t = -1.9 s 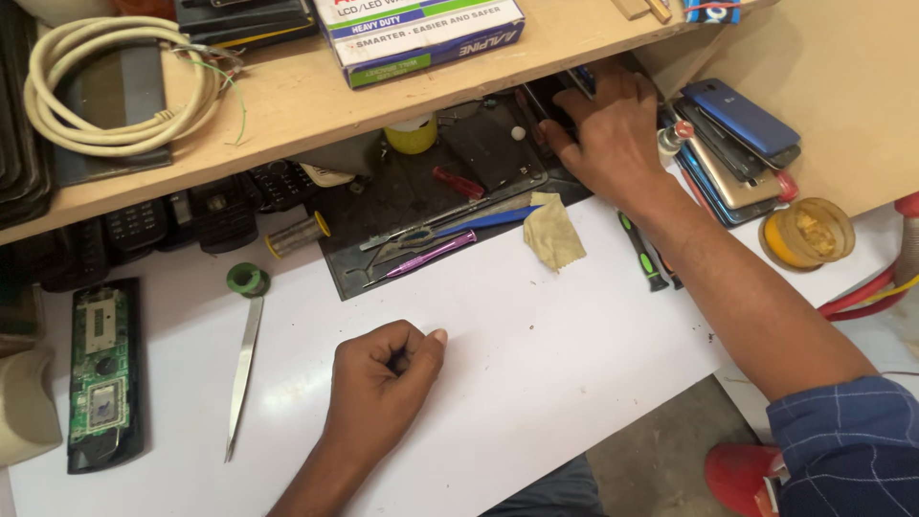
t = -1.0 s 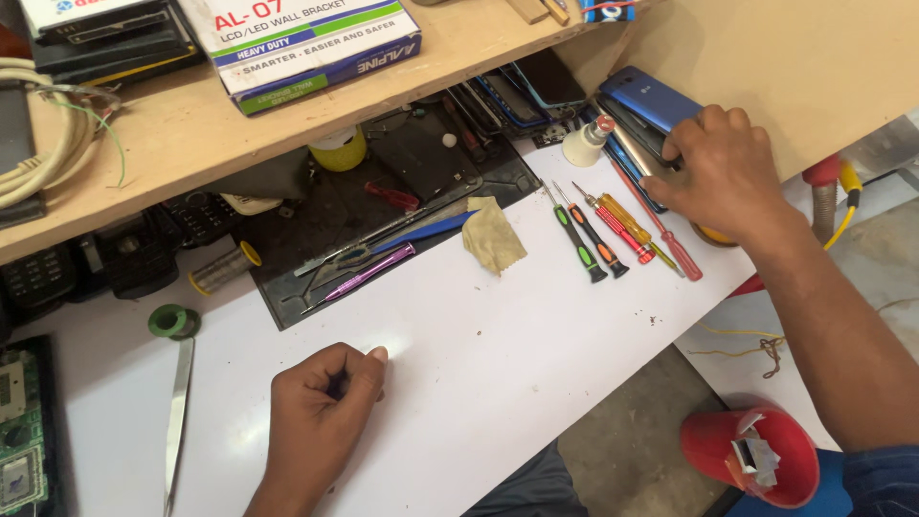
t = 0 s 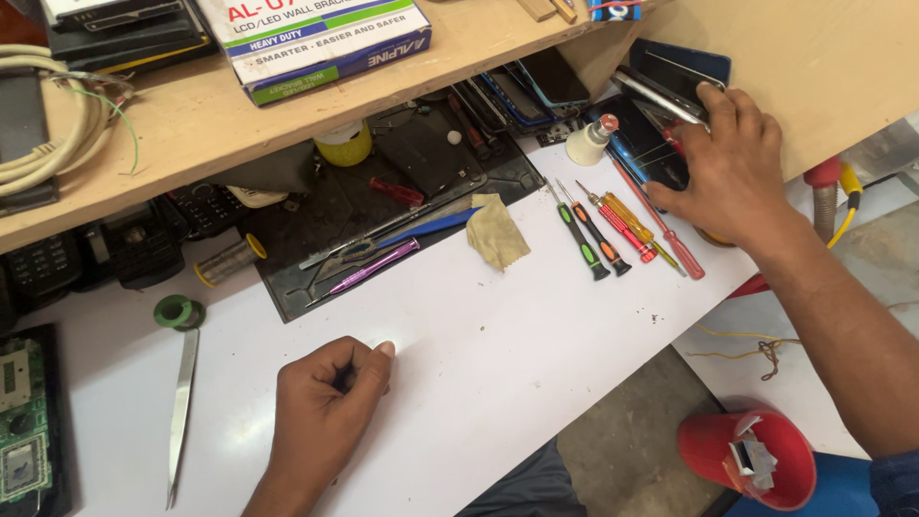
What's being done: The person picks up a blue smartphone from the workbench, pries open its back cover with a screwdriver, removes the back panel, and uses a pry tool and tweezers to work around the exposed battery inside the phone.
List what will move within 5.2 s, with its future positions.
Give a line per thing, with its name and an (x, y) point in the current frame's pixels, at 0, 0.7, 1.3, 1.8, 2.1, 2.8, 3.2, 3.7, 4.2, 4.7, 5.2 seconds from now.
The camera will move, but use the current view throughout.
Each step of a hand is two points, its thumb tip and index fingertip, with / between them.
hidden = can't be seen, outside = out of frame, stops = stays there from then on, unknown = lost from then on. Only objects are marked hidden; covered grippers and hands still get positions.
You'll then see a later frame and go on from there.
blue Redmi smartphone: hidden hidden hidden (455, 200) (419, 215) (10, 461) outside outside outside outside (275, 504)
stack of phones and back covers: (675, 83) (592, 98) (603, 169) (276, 208) outside outside outside hidden hidden hidden hidden
left hand: (391, 349)/(385, 392) (202, 470)/outside (316, 458)/(309, 502) outside outside outside outside outside outside outside outside/(82, 495)
right hand: (652, 192)/(681, 130) (596, 228)/(606, 185) (604, 258)/(618, 214) (413, 239)/(449, 226) (343, 237)/(391, 233) outside outside outside outside outside/(136, 494) (228, 287)/(233, 277)

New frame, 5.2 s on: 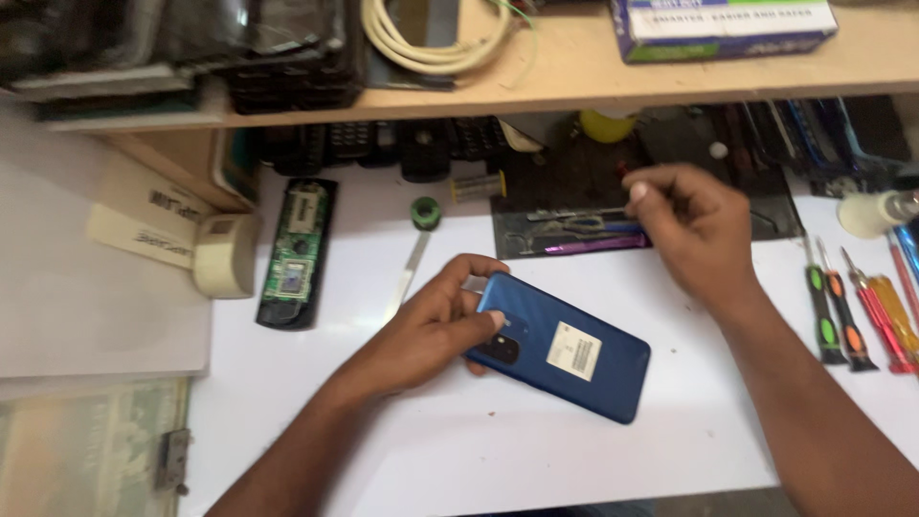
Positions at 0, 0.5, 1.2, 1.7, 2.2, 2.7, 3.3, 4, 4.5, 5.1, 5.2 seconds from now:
blue Redmi smartphone: (560, 349) (538, 358) (530, 392) (530, 392) (546, 398) (547, 341) (519, 352) (526, 347) (523, 323) (500, 329) (504, 319)
purple screwdriver: (592, 246) (575, 240) (568, 229) (621, 242) (642, 244) (652, 234) (602, 268) (541, 303) stops
left hand: (495, 318)/(502, 278) (489, 321)/(465, 307) (430, 283)/(426, 268) (472, 337)/(484, 299) (511, 443)/(527, 344) (515, 348)/(509, 281) (466, 364)/(464, 296) (477, 406)/(482, 309) (465, 337)/(442, 282) (444, 314)/(454, 310) (454, 322)/(464, 316)
right hand: (638, 191)/(630, 187) (590, 255)/(587, 236) (559, 256)/(565, 242) (601, 262)/(607, 262) (627, 263)/(635, 257) (649, 249)/(645, 242) (591, 272)/(600, 269) (551, 307)/(546, 292) (553, 321)/(557, 310) (547, 352)/(532, 341) (551, 346)/(535, 335)

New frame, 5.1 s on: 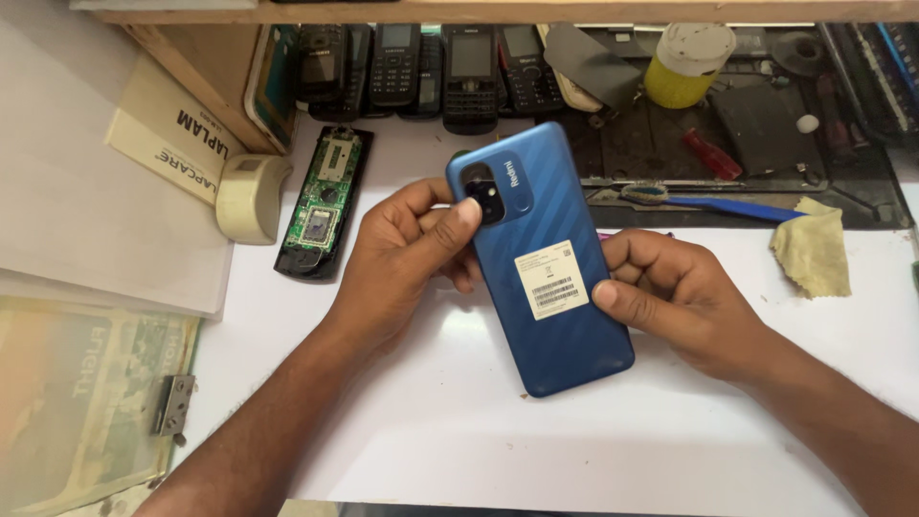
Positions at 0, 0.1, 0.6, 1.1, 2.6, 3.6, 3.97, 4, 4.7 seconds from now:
blue Redmi smartphone: (541, 260) (548, 246) (549, 246) (569, 238) (540, 252) (496, 228) (461, 215) (460, 215) (474, 220)
flat black phone battery: (764, 132) (764, 132) (764, 132) (764, 132) (764, 132) (764, 132) (764, 132) (764, 132) (714, 39)
left hand: (471, 214)/(484, 218) (483, 227)/(497, 226) (493, 232)/(507, 233) (501, 238)/(515, 215) (473, 216)/(472, 173) (460, 239)/(473, 226) (429, 234)/(441, 225) (426, 233)/(438, 225) (448, 214)/(459, 211)
right hand: (604, 291)/(582, 281) (610, 284)/(588, 274) (623, 278)/(596, 276) (654, 254)/(553, 277) (635, 296)/(555, 279) (569, 255)/(523, 268) (540, 245)/(504, 248) (538, 245)/(504, 247) (686, 80)/(715, 51)

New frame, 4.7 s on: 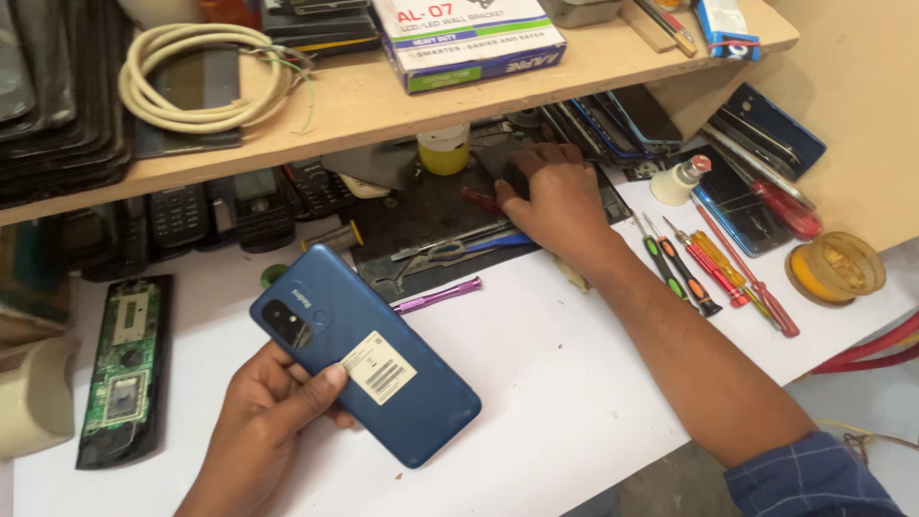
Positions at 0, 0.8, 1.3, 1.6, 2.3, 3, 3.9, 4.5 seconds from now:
blue Redmi smartphone: (365, 355) (358, 358) (360, 357) (362, 353) (364, 337) (396, 332) (415, 342) (428, 368)
flat black phone battery: (505, 161) (537, 146) (523, 186) stops
SIM ejector pin: hidden hidden hidden hidden hidden (466, 269) (514, 218) (518, 222)
left hand: (337, 366)/(347, 355) (329, 370)/(341, 353) (332, 369)/(343, 355) (333, 365)/(343, 350) (336, 348)/(347, 333) (372, 348)/(379, 333) (388, 351)/(390, 303) (396, 304)/(424, 337)
right hand: (498, 185)/(510, 158) (566, 147)/(567, 145) (467, 140)/(459, 121) (424, 117)/(423, 91) (503, 120)/(495, 112) (472, 268)/(468, 260) (524, 215)/(520, 210) (527, 224)/(527, 221)

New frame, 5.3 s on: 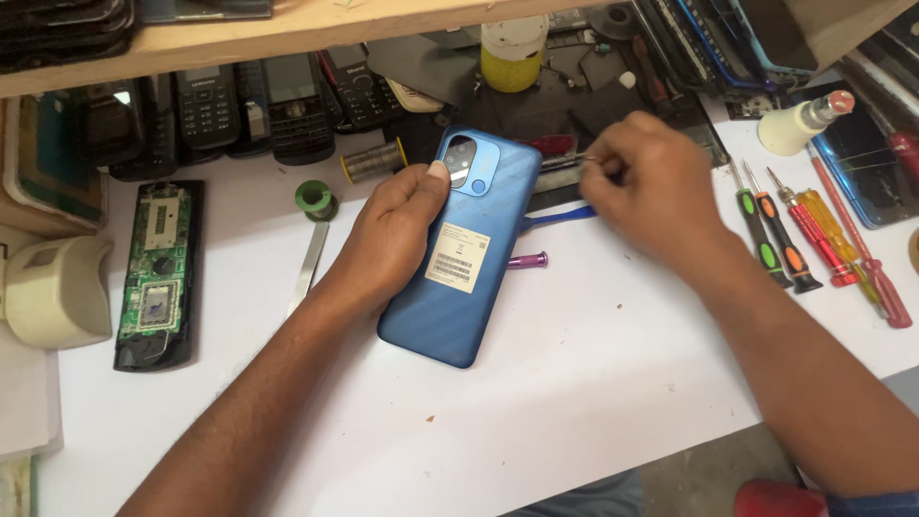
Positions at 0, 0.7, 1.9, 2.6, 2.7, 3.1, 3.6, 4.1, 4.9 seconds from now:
blue Redmi smartphone: (459, 247) (455, 247) (446, 239) (445, 238) (445, 236) (428, 298) (399, 361) stops
SIM ejector pin: (582, 158) (542, 162) (530, 169) hidden hidden hidden hidden (442, 261) (428, 270)
left hand: (441, 166)/(460, 208) (435, 168)/(446, 215) (428, 161)/(432, 213) (423, 160)/(430, 211) (420, 157)/(432, 202) (392, 203)/(436, 225) (380, 241)/(423, 286) (382, 249)/(427, 287) (378, 248)/(422, 287)
right hand: (588, 169)/(592, 164) (555, 173)/(552, 168) (539, 174)/(544, 173) (588, 145)/(587, 143) (585, 135)/(585, 137) (567, 161)/(554, 153) (500, 202)/(500, 185) (465, 261)/(465, 245) (442, 272)/(443, 252)

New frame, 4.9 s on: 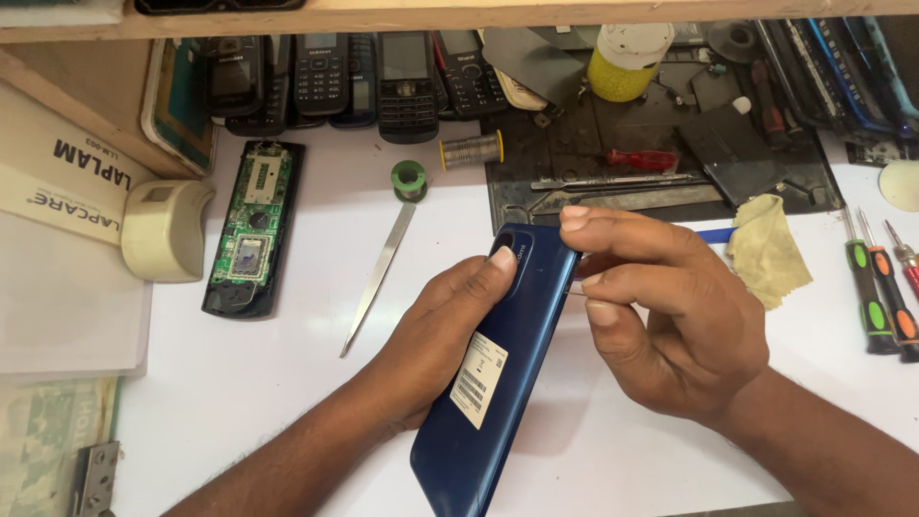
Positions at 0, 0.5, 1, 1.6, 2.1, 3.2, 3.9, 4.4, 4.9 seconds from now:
blue Redmi smartphone: (494, 371) (492, 368) (487, 365) (492, 365) (475, 341) (485, 337) (480, 334) (475, 325) (467, 319)
small dark SIM tray: hidden hidden hidden hidden hidden (555, 258) (560, 247) (575, 236) (672, 140)
left hand: (499, 256)/(525, 302) (496, 255)/(523, 297) (493, 252)/(519, 290) (489, 254)/(514, 287) (458, 237)/(483, 276) (479, 261)/(484, 284) (465, 252)/(475, 275) (456, 247)/(466, 271) (424, 239)/(454, 256)
right hand: (592, 299)/(597, 277) (575, 295)/(582, 273) (568, 288)/(574, 268) (626, 282)/(633, 270) (596, 213)/(598, 214) (570, 252)/(566, 264) (580, 233)/(571, 249) (591, 219)/(584, 236) (678, 147)/(686, 143)

